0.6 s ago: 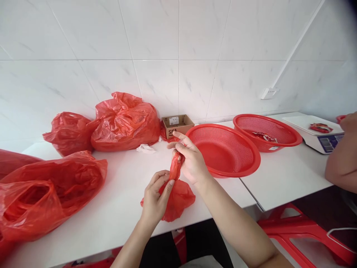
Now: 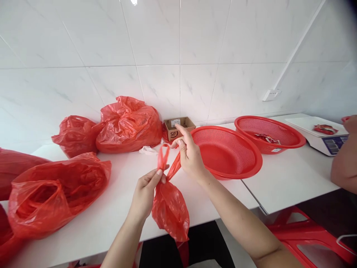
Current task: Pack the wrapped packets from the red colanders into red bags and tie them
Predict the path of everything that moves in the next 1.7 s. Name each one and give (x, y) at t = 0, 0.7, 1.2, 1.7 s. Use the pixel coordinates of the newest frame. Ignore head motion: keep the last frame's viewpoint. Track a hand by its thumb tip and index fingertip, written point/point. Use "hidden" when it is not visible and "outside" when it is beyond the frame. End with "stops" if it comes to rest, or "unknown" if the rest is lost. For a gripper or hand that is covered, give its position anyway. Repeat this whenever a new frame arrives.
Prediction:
small red plastic bag: (170, 207) (175, 199) (175, 192) (169, 210)
left hand: (163, 170)/(165, 183) (167, 168)/(170, 178) (171, 182)/(169, 181) (167, 178)/(162, 175)
right hand: (178, 142)/(171, 125) (173, 161)/(166, 154) (175, 176)/(171, 166) (172, 183)/(173, 172)

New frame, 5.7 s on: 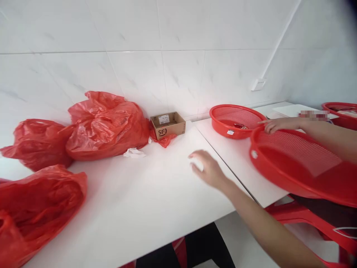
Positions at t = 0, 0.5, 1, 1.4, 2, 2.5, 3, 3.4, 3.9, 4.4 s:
small red plastic bag: hidden hidden hidden outside (158, 222) (172, 201) (164, 199) (155, 207) (150, 198) (165, 204)
red colander with white label: (238, 121) (232, 123) (207, 143) stops
right hand: (196, 161)/(192, 155) (222, 134)/(223, 133) (178, 163)/(176, 156) (170, 197)/(166, 196) (173, 203)/(173, 204) (200, 187)/(195, 191) (173, 205)/(168, 202) (175, 202)/(173, 200) (176, 207)/(167, 204) (213, 185)/(209, 182)

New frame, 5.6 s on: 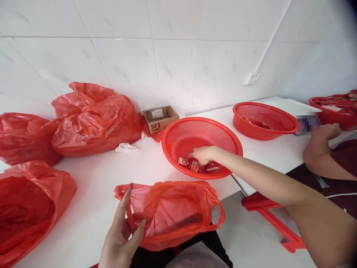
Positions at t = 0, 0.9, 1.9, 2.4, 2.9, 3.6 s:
small red plastic bag: (170, 213) (167, 206) (164, 204) (163, 206) (159, 206) (158, 206)
red and tan wrapped packets: (194, 164) (167, 196) (163, 200) (163, 199) (157, 206) (162, 198)
dark red wrapped packets: hidden hidden (210, 153) (202, 145) (161, 202) (147, 218)
small orange wrapped packet: hidden hidden hidden (190, 154) (190, 154) (181, 151)
left hand: (146, 211)/(129, 188) (147, 209)/(124, 188) (145, 208)/(123, 186) (144, 208)/(121, 187) (143, 205)/(119, 185) (138, 209)/(113, 189)
right hand: (199, 170)/(187, 159) (176, 156)/(172, 151) (187, 146)/(182, 138) (201, 149)/(200, 148) (159, 186)/(153, 177) (177, 152)/(177, 151)

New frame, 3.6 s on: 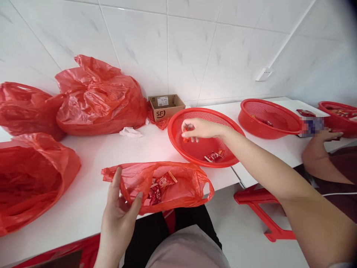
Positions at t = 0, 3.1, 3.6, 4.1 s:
small red plastic bag: (162, 187) (172, 181) (178, 211) (146, 246)
left hand: (144, 187)/(119, 168) (83, 173)/(76, 176) unknown
right hand: (183, 139)/(182, 139) (240, 151)/(234, 132) (252, 122)/(243, 118) (132, 162)/(117, 165)

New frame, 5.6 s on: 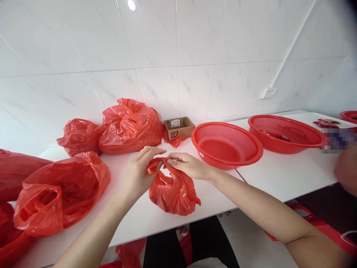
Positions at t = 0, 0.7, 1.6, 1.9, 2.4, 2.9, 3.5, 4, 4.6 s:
small red plastic bag: (173, 191) (168, 189) (167, 194) (165, 196) (167, 203) (170, 196) (168, 199) (174, 190) (178, 186)
left hand: (161, 161)/(165, 155) (154, 159)/(163, 162) (148, 171)/(153, 170) (144, 177)/(147, 174) (150, 181)/(155, 182) (147, 187)/(153, 193) (163, 187)/(151, 173) (159, 189)/(159, 187) (163, 186)/(167, 182)
right hand: (166, 160)/(164, 166) (166, 149)/(170, 155) (179, 180)/(180, 186) (177, 187)/(178, 192) (167, 182)/(163, 183) (177, 175)/(177, 180) (172, 182)/(171, 185) (180, 175)/(182, 178) (193, 166)/(190, 169)

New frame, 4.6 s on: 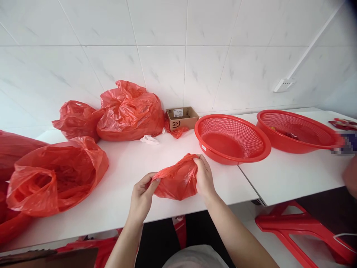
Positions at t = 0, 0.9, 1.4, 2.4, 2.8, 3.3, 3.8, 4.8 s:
small red plastic bag: (176, 179) (182, 177) (178, 192) (175, 180) (177, 190) (172, 185) (178, 195) (170, 185)
left hand: (161, 178)/(165, 174) (148, 162)/(154, 168) (176, 171)/(174, 176) (164, 168)/(170, 165) (165, 170)/(173, 161) (156, 184)/(157, 194) (177, 175)/(179, 174) (170, 175)/(162, 170)
right hand: (194, 159)/(191, 162) (203, 143)/(198, 148) (166, 150)/(158, 154) (173, 151)/(165, 150) (175, 166)/(172, 167) (189, 152)/(187, 155) (170, 155)/(167, 154) (173, 173)/(170, 159)

